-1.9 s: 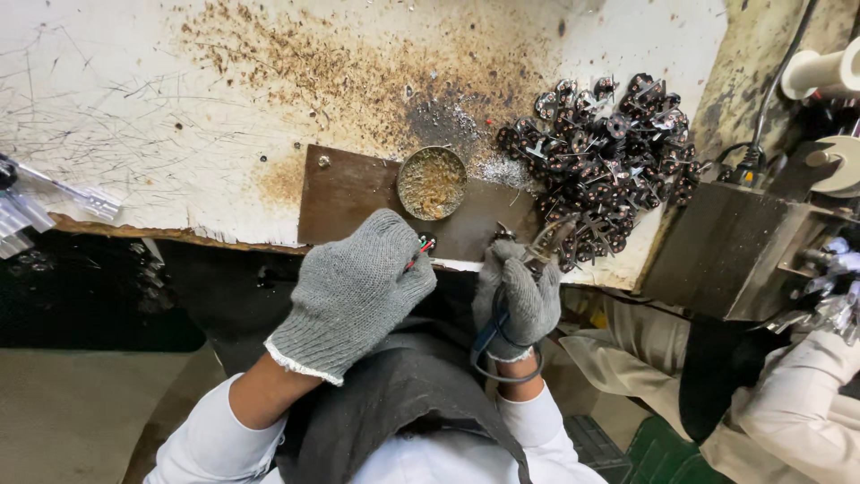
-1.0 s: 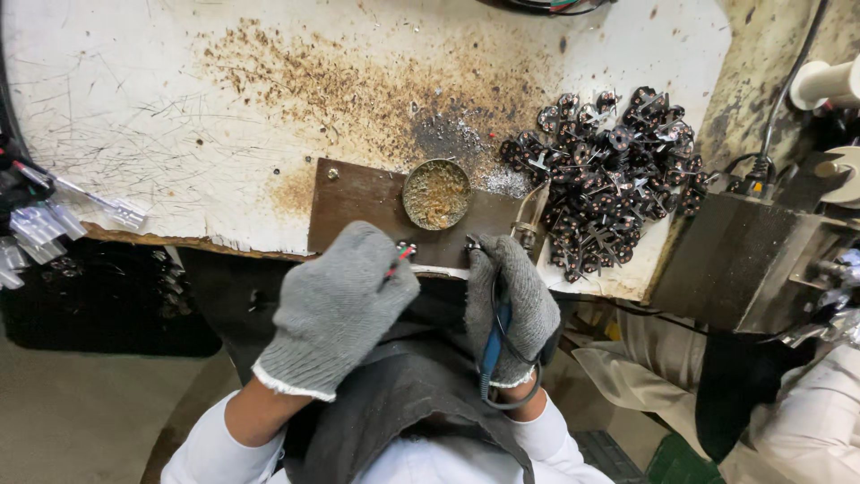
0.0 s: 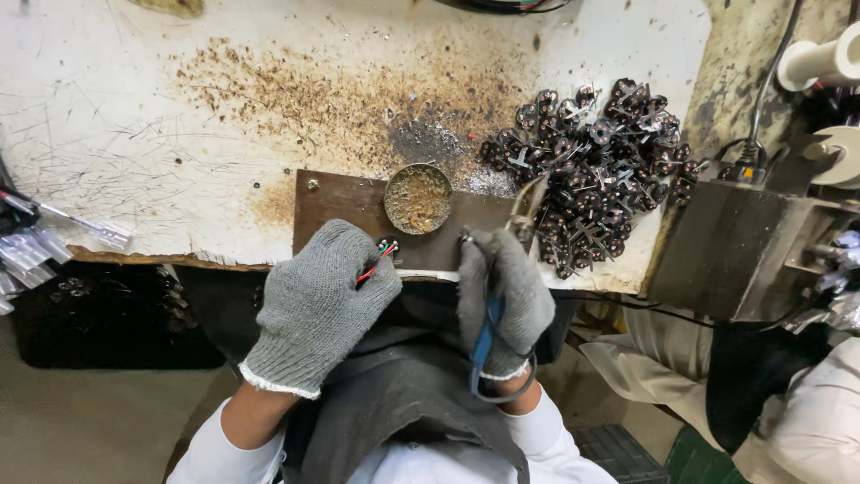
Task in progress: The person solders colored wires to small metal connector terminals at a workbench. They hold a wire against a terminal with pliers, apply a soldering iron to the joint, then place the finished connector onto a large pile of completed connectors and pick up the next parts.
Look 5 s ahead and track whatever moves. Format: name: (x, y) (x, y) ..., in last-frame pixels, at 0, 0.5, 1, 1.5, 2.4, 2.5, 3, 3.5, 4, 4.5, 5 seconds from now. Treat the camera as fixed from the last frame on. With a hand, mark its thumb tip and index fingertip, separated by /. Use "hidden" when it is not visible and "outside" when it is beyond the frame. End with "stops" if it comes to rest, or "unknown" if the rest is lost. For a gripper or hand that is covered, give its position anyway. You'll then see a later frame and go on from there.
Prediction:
blue-handled soldering iron: (501, 284) (508, 291) (487, 284) (486, 289) (493, 288) (502, 273) (537, 305) (524, 289) (517, 324) (518, 311) (519, 301)
black cable with colored wires: (370, 272) (388, 275) (389, 277) (349, 291) hidden hidden hidden hidden hidden hidden hidden
black cable with colored wires: hidden hidden hidden hidden hidden hidden outside outside (456, 311) (422, 306) (421, 304)
small round black connector terminal: (466, 237) hidden hidden hidden (448, 232) stops
left hand: (391, 266)/(369, 264) (401, 272)/(383, 271) (405, 275)/(385, 275) (350, 293)/(344, 273) (70, 122)/(1, 102) (3, 110)/outside (38, 95)/(15, 88) (39, 62)/outside (433, 338)/(442, 309) (430, 323)/(427, 298) (435, 309)/(432, 313)
right hand: (474, 248)/(499, 233) (482, 251)/(494, 246) (461, 256)/(467, 240) (456, 266)/(457, 251) (465, 268)/(486, 240) (489, 262)/(498, 232) (508, 271)/(528, 249) (501, 275)/(519, 240) (507, 303)/(542, 274) (453, 306)/(495, 270) (464, 300)/(508, 268)

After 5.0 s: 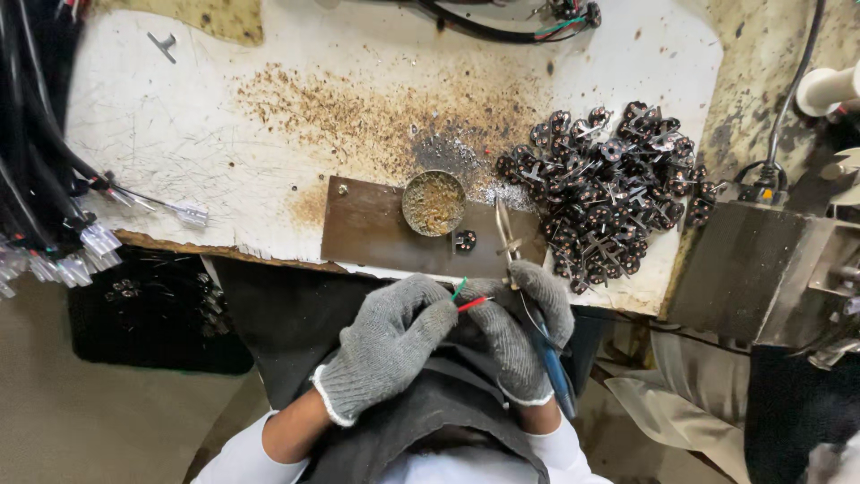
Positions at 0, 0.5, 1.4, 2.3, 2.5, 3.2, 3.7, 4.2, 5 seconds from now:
blue-handled soldering iron: (532, 312) (525, 310) (528, 317) (512, 281) (494, 284) (538, 342) (526, 345) (542, 327) (546, 330)
black cable with colored wires: (437, 309) (431, 356) (417, 330) (394, 252) (389, 268) (401, 295) stops
small round black connector terminal: (465, 241) (465, 241) (465, 241) (465, 244) (456, 250) (437, 255) (434, 253) (436, 262) (437, 263)
left hand: (449, 314)/(447, 318) (440, 357)/(444, 347) (446, 334)/(439, 322) (424, 238)/(414, 239) (422, 249)/(411, 247) (432, 280)/(427, 268) (431, 277)/(427, 262) (435, 284)/(427, 270) (437, 287)/(419, 278)
right hand: (479, 310)/(522, 279) (469, 319)/(513, 275) (471, 320)/(512, 283) (477, 257)/(506, 236) (469, 252)/(472, 240) (500, 317)/(498, 301) (488, 318)/(485, 304) (496, 301)/(493, 293) (507, 314)/(505, 294)

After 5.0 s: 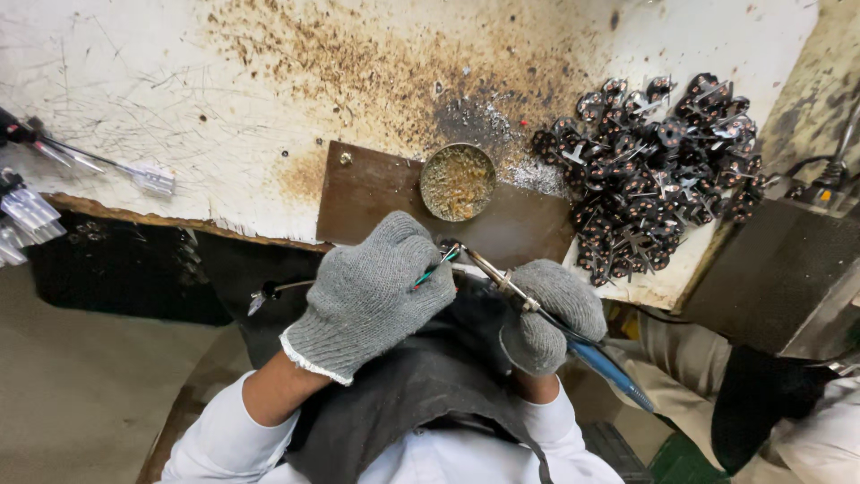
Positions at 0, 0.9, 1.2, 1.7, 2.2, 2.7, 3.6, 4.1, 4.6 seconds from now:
blue-handled soldering iron: (562, 328) (513, 343) (527, 332) (529, 331) (686, 344) (591, 309) (542, 306) (556, 320) (534, 326)
black cable with colored wires: (411, 285) (415, 287) (412, 282) (411, 282) (414, 277) (417, 280) (419, 281) (419, 295) (432, 329)
left hand: (448, 276)/(428, 265) (449, 273)/(431, 272) (448, 269)/(430, 267) (450, 268)/(430, 262) (450, 266)/(423, 261) (448, 272)/(427, 266) (447, 272)/(430, 267) (439, 314)/(434, 289) (457, 331)/(453, 312)
right hand: (522, 308)/(518, 283) (479, 332)/(491, 299) (490, 313)/(492, 293) (494, 303)/(494, 284) (682, 306)/(674, 285) (577, 262)/(574, 247) (527, 283)/(523, 260) (514, 312)/(544, 297) (469, 330)/(489, 309)

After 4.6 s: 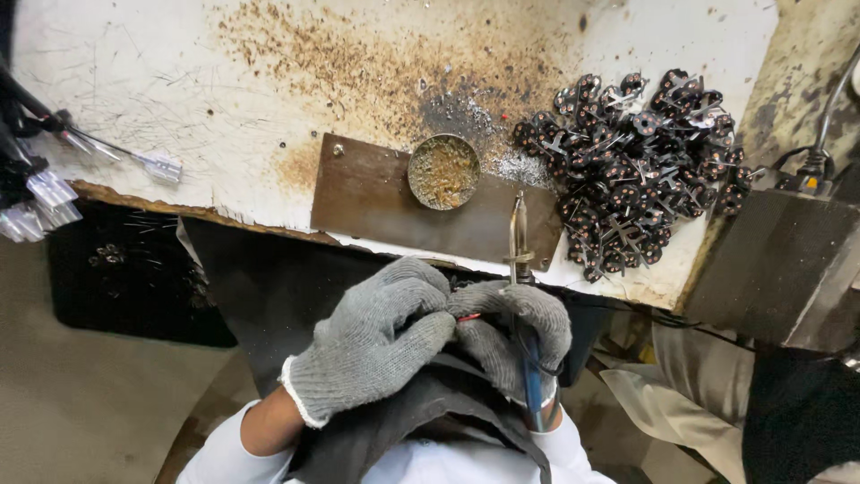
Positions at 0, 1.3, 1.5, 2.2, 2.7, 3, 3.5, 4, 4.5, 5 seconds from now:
blue-handled soldering iron: (525, 316) (535, 265) (534, 269) (465, 293) (506, 303) (487, 303) (488, 288) (550, 322) (530, 341) (554, 325)
black cable with colored wires: (423, 319) (403, 233) (406, 217) (414, 254) (403, 264) (412, 268) (420, 266) (422, 264) (428, 261) (432, 260)
small round black connector terminal: hidden hidden hidden (447, 243) (435, 256) (446, 249) (442, 241) stops
left hand: (448, 319)/(443, 300) (427, 236)/(410, 230) (443, 234)/(422, 229) (429, 251)/(427, 248) (428, 265)/(413, 249) (433, 262)/(421, 247) (440, 265)/(424, 248) (442, 270)/(424, 250) stops
right hand: (462, 323)/(480, 298) (491, 253)/(540, 236) (486, 255)/(528, 238) (450, 274)/(456, 266) (454, 282)/(465, 264) (446, 281)/(457, 274) (449, 270)/(473, 264) (508, 305)/(510, 285) (491, 319)/(495, 292) (502, 305)/(503, 287)

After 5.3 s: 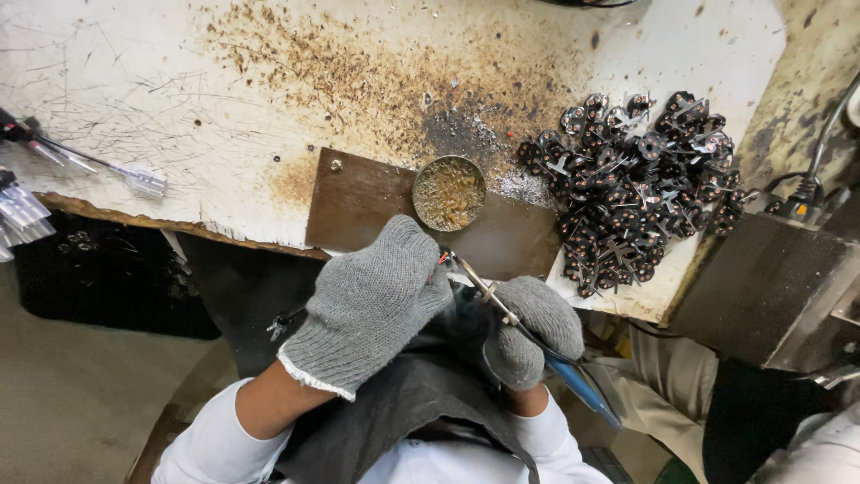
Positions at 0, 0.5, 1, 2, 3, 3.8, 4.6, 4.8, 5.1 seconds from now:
blue-handled soldering iron: (535, 339) (522, 353) (529, 331) (537, 314) (619, 365) (521, 207) (573, 316) (580, 330) (493, 293)
black cable with colored wires: (431, 273) (427, 276) (417, 266) (419, 261) (414, 264) (399, 266) (393, 270) stops
small round black connector terminal: (446, 254) (445, 256) (438, 251) hidden (441, 249) (426, 248) stops
left hand: (445, 280)/(429, 258) (444, 279)/(426, 266) (441, 270)/(416, 262) (439, 260)/(416, 253) (442, 262)/(416, 259) (425, 259)/(402, 257) (421, 265)/(398, 262) (423, 264)/(401, 259) (418, 267)/(395, 264)
right hand: (491, 314)/(485, 294) (478, 321)/(479, 299) (485, 311)/(483, 293) (552, 288)/(541, 265) (590, 328)/(592, 293) (517, 176)/(530, 131) (569, 274)/(581, 268) (556, 280)/(575, 281) (473, 271)/(479, 250)

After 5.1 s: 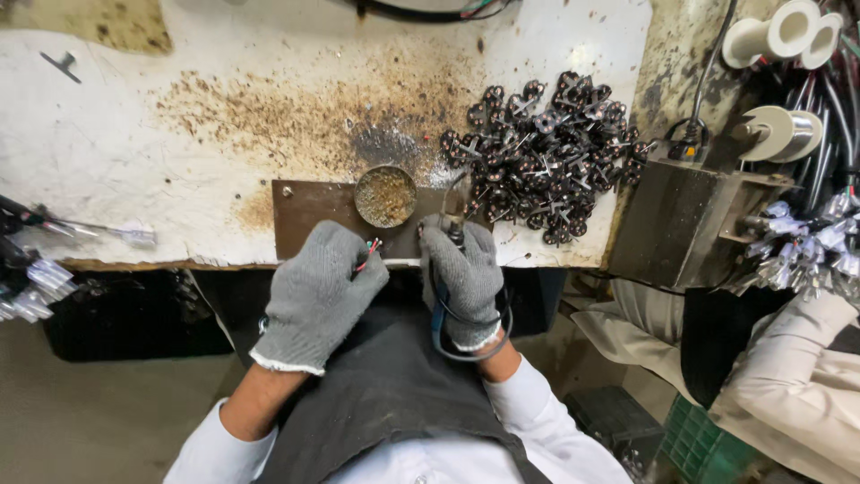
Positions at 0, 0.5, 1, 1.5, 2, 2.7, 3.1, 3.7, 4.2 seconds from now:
blue-handled soldering iron: (445, 269) (428, 284) (426, 282) (411, 274) (456, 294) (442, 280) (464, 298) (500, 271) (481, 273)
black cable with colored wires: (359, 268) (362, 266) (349, 321) hidden hidden hidden hidden hidden hidden
black cable with colored wires: hidden hidden hidden hidden hidden outside (410, 298) (399, 287) (386, 311)
small round black connector terminal: (376, 245) (377, 246) (405, 249) hidden hidden hidden hidden hidden hidden
small round black connector terminal: (423, 230) (412, 238) (409, 240) stops
left hand: (377, 260)/(357, 261) (380, 254)/(361, 257) (320, 325)/(335, 303) (63, 179)/outside outside outside (408, 328)/(406, 284) (394, 287)/(391, 280) (382, 342)/(395, 325)
right hand: (427, 253)/(425, 236) (417, 266)/(407, 245) (403, 265)/(406, 252) (395, 257)/(397, 252) (438, 260)/(436, 254) (406, 262)/(424, 238) (439, 291)/(463, 265) (441, 281)/(476, 232) (431, 292)/(463, 241)

